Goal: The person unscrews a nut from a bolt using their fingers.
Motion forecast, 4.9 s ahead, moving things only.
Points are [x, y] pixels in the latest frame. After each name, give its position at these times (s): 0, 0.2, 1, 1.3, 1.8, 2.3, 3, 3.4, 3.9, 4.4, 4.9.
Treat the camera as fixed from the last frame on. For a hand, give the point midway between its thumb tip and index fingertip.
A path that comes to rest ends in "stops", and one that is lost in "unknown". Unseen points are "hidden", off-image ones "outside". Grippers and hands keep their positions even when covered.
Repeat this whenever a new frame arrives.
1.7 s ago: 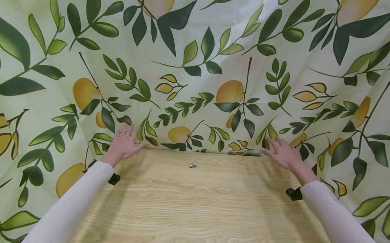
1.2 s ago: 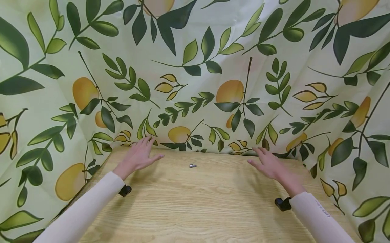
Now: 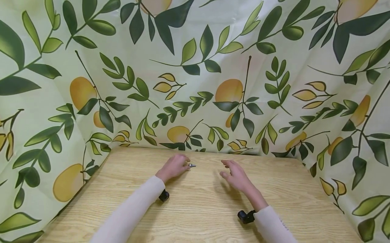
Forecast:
silver metal bolt: [193, 165] [193, 165] [198, 170] [202, 171] [205, 174] [205, 178] stops
small silver nut: [191, 165] [191, 165] [197, 170] [200, 171] [204, 174] [206, 178] stops
left hand: [191, 167] [193, 169] [199, 172] [202, 174] [205, 177] [209, 181] stops
right hand: [223, 167] [222, 169] [217, 170] [215, 169] [212, 169] [208, 179] stops

